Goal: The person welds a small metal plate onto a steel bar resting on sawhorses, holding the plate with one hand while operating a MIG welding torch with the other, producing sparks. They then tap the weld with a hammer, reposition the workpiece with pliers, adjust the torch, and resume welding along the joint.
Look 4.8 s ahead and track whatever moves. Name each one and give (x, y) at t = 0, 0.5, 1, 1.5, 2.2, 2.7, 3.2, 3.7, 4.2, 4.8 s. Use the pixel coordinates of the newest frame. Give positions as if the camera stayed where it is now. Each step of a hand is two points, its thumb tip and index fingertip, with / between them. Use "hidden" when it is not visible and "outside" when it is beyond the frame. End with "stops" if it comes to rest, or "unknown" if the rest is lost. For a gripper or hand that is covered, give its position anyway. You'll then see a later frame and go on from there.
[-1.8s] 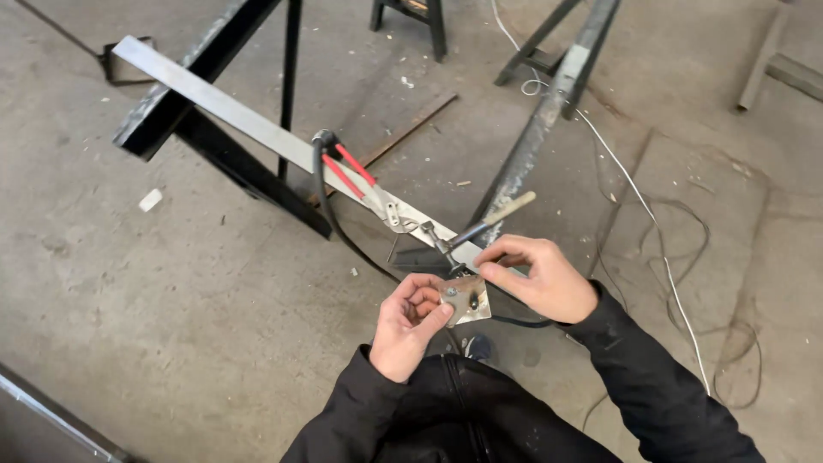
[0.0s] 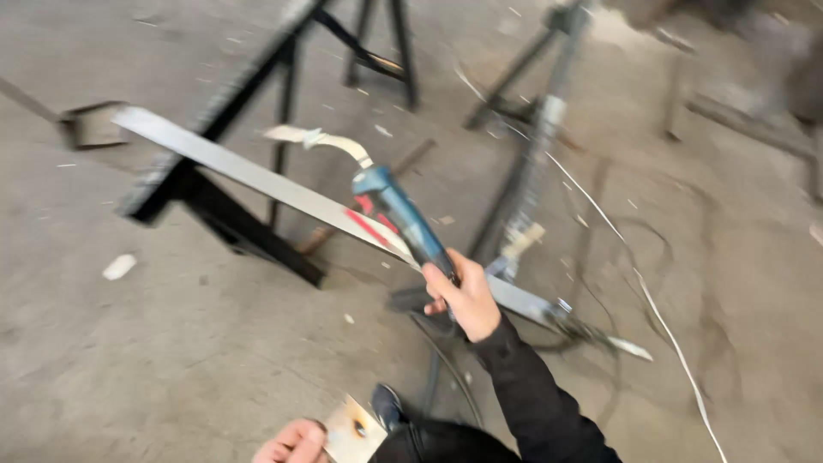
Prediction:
small square metal plate: (352, 431) (513, 321) (543, 299) (542, 296) (536, 297) (540, 300) (541, 301) (542, 301) stops
blue MIG welding torch: (392, 210) (757, 459) outside outside outside (692, 450) (653, 419) (653, 393) (657, 390) (642, 390)
left hand: (313, 438)/(318, 444) (490, 304)/(494, 309) (521, 289)/(515, 300) (521, 285)/(517, 294) (514, 284)/(511, 293) (518, 289)/(513, 298) (520, 293)/(516, 301) (522, 294)/(518, 302) (528, 294)/(519, 303) (530, 295)/(520, 304)
right hand: (428, 270)/(428, 273) outside outside outside outside outside/(633, 462) (604, 431)/(603, 421) (617, 423)/(618, 421) (636, 429)/(633, 421) (639, 400)/(631, 424)

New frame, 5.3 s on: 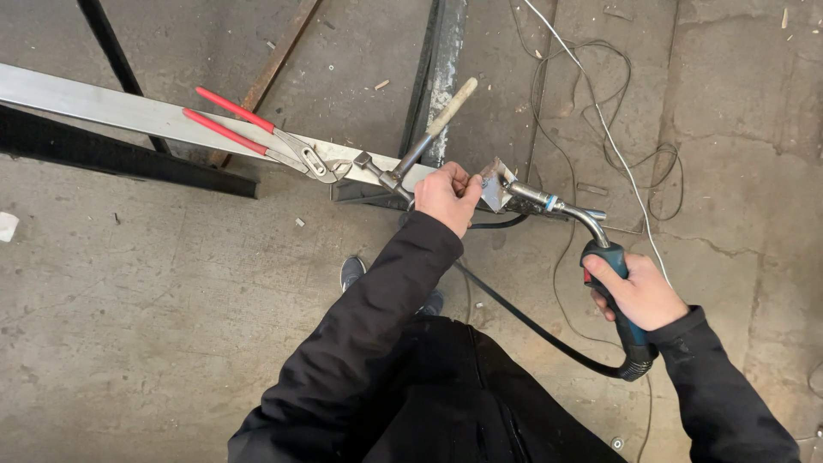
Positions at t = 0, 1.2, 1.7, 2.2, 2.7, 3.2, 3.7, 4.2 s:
blue MIG welding torch: (606, 265) (619, 257) (621, 258) (624, 253) stops
left hand: (475, 181)/(465, 194) (477, 182)/(465, 197) (476, 183)/(465, 195) (476, 183)/(466, 196) (477, 181)/(466, 194) (478, 181)/(467, 195) (479, 194)/(463, 186) (475, 191)/(464, 167)
right hand: (588, 261)/(599, 293) (595, 264)/(607, 289) (599, 265)/(609, 283) (601, 260)/(621, 284) (604, 259)/(614, 278) (599, 258)/(610, 277) (593, 257)/(612, 281) (596, 254)/(611, 270)

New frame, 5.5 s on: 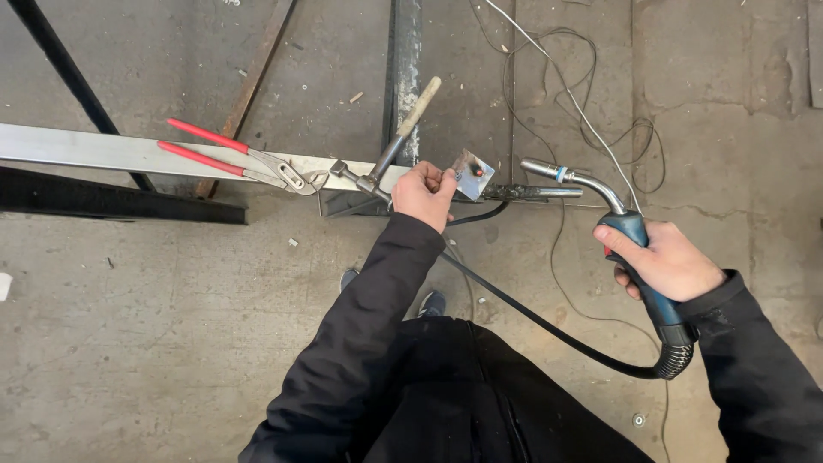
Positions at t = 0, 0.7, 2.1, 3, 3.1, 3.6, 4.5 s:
small square metal plate: (472, 174) (606, 205) stops
blue MIG welding torch: (624, 235) (637, 249) hidden (644, 416) (687, 417) (759, 257) (755, 107)
left hand: (450, 174)/(441, 191) (433, 182)/(433, 189) unknown
right hand: (602, 234)/(616, 263) (620, 243)/(613, 262) unknown

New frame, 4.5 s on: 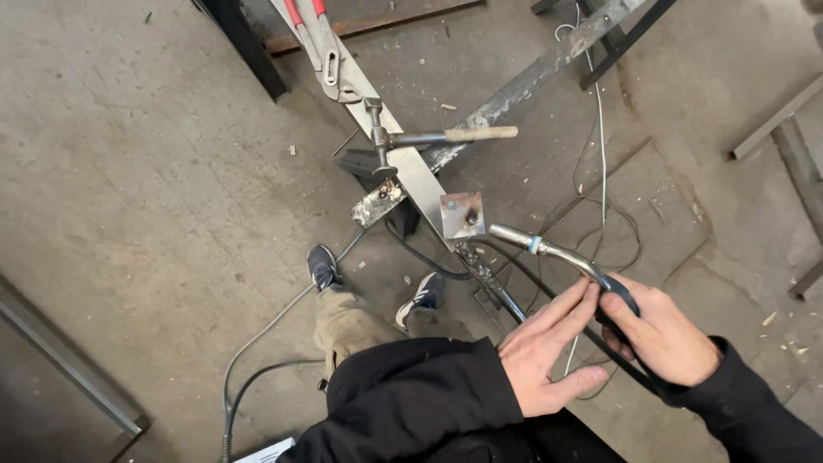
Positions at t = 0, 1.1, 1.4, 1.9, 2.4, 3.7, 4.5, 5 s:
blue MIG welding torch: (615, 295) (641, 311) (648, 308) (647, 312) (651, 317) (183, 291) (8, 306) outside
red-handled pliers: (316, 28) (316, 28) (316, 28) (316, 28) (316, 28) outside outside (268, 200)
left hand: (598, 375)/(595, 294) (591, 383)/(610, 305) (594, 382)/(612, 302) (594, 378)/(619, 305) (595, 378)/(625, 313) (209, 290)/(198, 275) (63, 285)/(31, 316) (7, 278)/outside
right hand: (605, 298)/(588, 305) (637, 304)/(622, 316) (653, 297)/(635, 319) (682, 294)/(644, 341) (699, 302)/(643, 339) (382, 7)/outside (405, 10)/(406, 11) (315, 207)/(302, 224)

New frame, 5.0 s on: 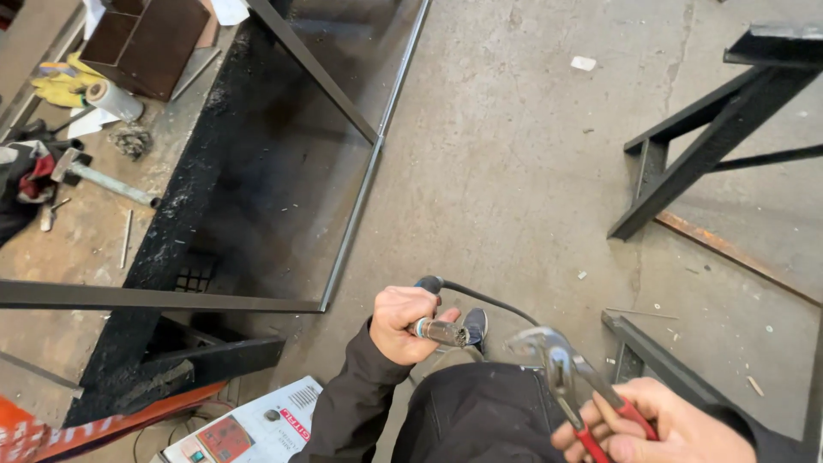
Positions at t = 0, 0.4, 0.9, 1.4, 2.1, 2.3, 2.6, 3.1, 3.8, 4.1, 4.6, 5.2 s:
red-handled pliers: (586, 401) (569, 406) (570, 416) (580, 428) (599, 451) (597, 461) outside outside outside outside (568, 462) (568, 459)
left hand: (453, 311)/(414, 330) (452, 301)/(420, 323) (455, 295)/(426, 318) (457, 300)/(433, 323) (472, 307)/(443, 326) (474, 311)/(443, 328) (474, 317)/(445, 332) (471, 321)/(446, 330) (475, 323)/(444, 334) (470, 319)/(438, 329) stops
right hand: (613, 444)/(581, 431) outside/(614, 449) outside/(592, 450) outside/(580, 444) outside/(602, 437) outside outside outside outside outside outside outside

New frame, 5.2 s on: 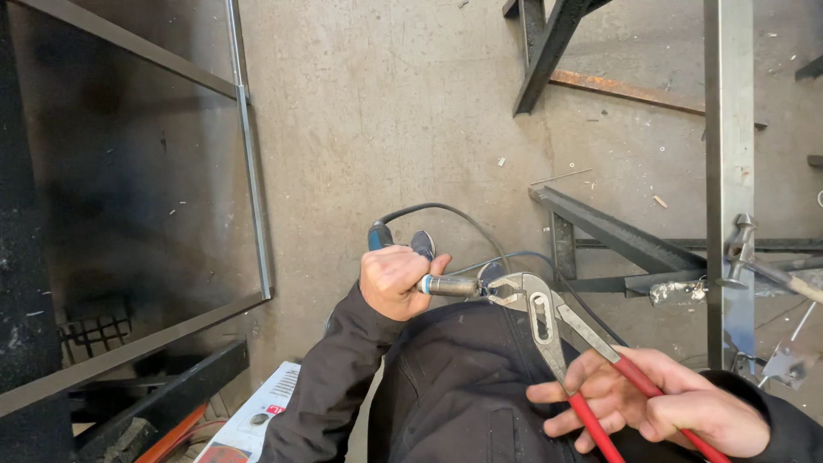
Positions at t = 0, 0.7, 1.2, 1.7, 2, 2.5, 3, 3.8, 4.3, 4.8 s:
blue MIG welding torch: (404, 273) (396, 265) (396, 261) (401, 258) (417, 260) (465, 213) (562, 270) (577, 324) (549, 329) (475, 283)
red-handled pliers: (586, 368) (595, 365) (591, 360) (597, 359) (639, 370) (617, 406) (586, 458) outside outside (505, 442)
left hand: (439, 256)/(413, 284) (436, 249)/(415, 277) (440, 249)/(418, 275) (450, 249)/(424, 271) (436, 258)/(441, 252) (494, 219)/(466, 226) (595, 288)/(552, 282) (610, 353)/(583, 353) (568, 348)/(539, 341) (499, 313)/(474, 300)
right hand: (652, 426)/(571, 393) (651, 420)/(574, 377) (655, 425)/(571, 374) (663, 415)/(587, 380) (716, 430)/(661, 353) outside/(588, 395) outside/(564, 439) outside/(567, 459) outside outside

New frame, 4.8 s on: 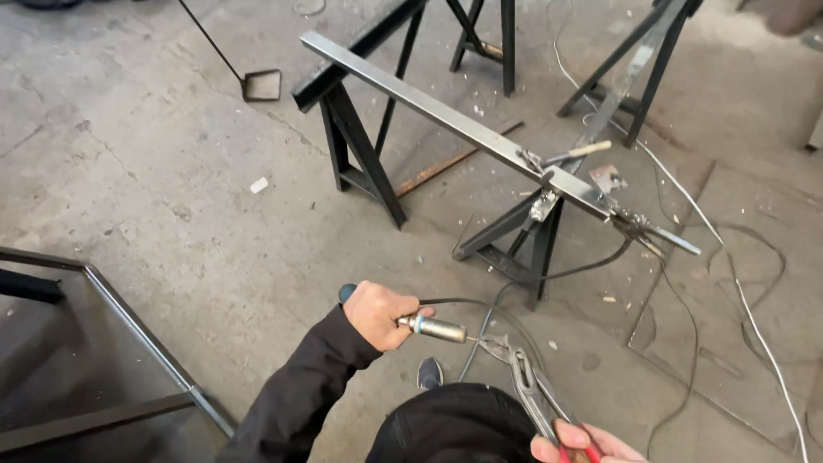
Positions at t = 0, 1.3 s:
red-handled pliers: (548, 412) (518, 319)
left hand: (422, 317)/(403, 326) (407, 297)/(399, 313)
right hand: (574, 435)/(585, 446) (528, 349)/(511, 329)

